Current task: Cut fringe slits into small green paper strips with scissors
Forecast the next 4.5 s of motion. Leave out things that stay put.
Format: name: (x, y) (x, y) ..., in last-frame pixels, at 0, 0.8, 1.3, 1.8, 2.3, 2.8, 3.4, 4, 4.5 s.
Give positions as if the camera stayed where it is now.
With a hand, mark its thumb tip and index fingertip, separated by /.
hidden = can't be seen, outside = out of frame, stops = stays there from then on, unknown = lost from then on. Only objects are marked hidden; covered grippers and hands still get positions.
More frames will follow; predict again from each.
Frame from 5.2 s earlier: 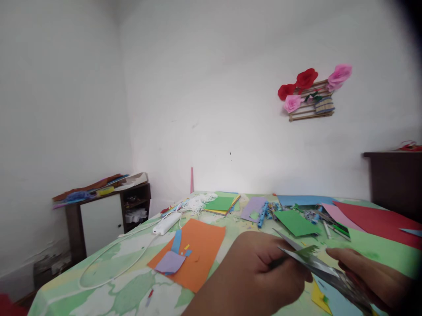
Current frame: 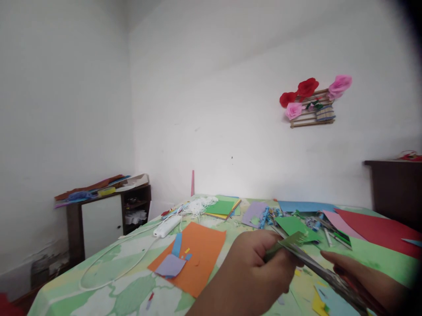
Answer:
small green paper strip: (288, 243) (303, 296) (305, 302) (307, 306) (306, 308) (309, 309) (306, 303) (310, 310) (311, 311)
left hand: (292, 252)/(283, 277) (318, 296)/outside outside outside outside outside outside outside outside

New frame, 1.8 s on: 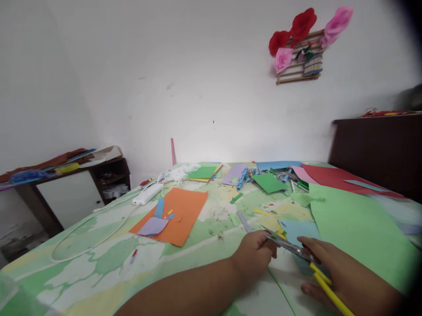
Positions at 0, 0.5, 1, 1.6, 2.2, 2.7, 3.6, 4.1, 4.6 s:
yellow-handled scissors: (306, 256) (309, 258) (309, 258) (308, 259) (310, 261) (310, 262) (310, 259) (308, 257) (306, 242)
small green paper strip: (272, 236) (271, 238) (273, 238) (272, 234) (274, 239) (275, 239) (275, 237) (273, 236) (277, 207)
left hand: (272, 246)/(273, 257) (276, 246)/(276, 258) (281, 242)/(278, 253) (275, 246)/(276, 257) (271, 255)/(277, 264) (272, 255)/(278, 266) (283, 248)/(281, 254) (272, 248)/(276, 255) (270, 219)/(277, 226)

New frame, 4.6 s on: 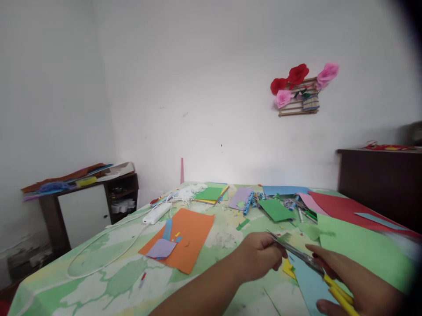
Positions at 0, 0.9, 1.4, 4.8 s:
yellow-handled scissors: (317, 281) (307, 243) (308, 245) hidden
small green paper strip: (282, 239) (267, 211) (269, 213) (266, 255)
left hand: (276, 251)/(282, 259) (266, 222)/(268, 229) (267, 224)/(270, 231) (267, 266)/(271, 276)

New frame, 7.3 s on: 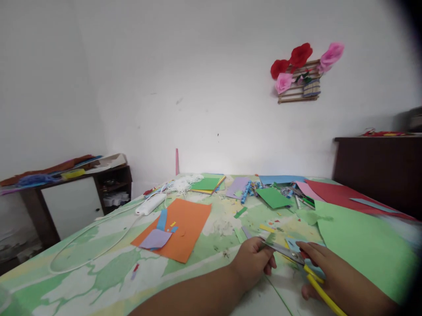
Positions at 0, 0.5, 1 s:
left hand: (275, 249)/(271, 256) (272, 240)/(268, 253) (269, 247)/(269, 260)

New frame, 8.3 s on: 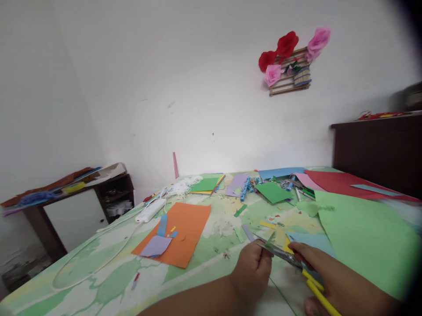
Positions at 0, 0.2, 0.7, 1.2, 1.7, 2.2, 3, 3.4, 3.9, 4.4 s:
small green paper strip: (269, 240) (270, 240) (266, 238) (269, 240) (267, 237) (267, 238) (259, 231) (266, 239) (266, 237) (269, 240)
left hand: (271, 249)/(271, 260) (271, 251)/(272, 259) (267, 244)/(270, 258) (270, 246)/(273, 258) (266, 244)/(268, 256) (267, 244)/(278, 246) (260, 240)/(263, 250) (266, 243)/(276, 240) (265, 244)/(274, 243) (266, 247)/(277, 243)
right hand: (316, 304)/(287, 249) (315, 299)/(287, 251) (304, 299)/(288, 244) (312, 301)/(287, 250) (314, 297)/(288, 246) (306, 297)/(289, 246) (303, 293)/(290, 243) (306, 298)/(289, 249) stops

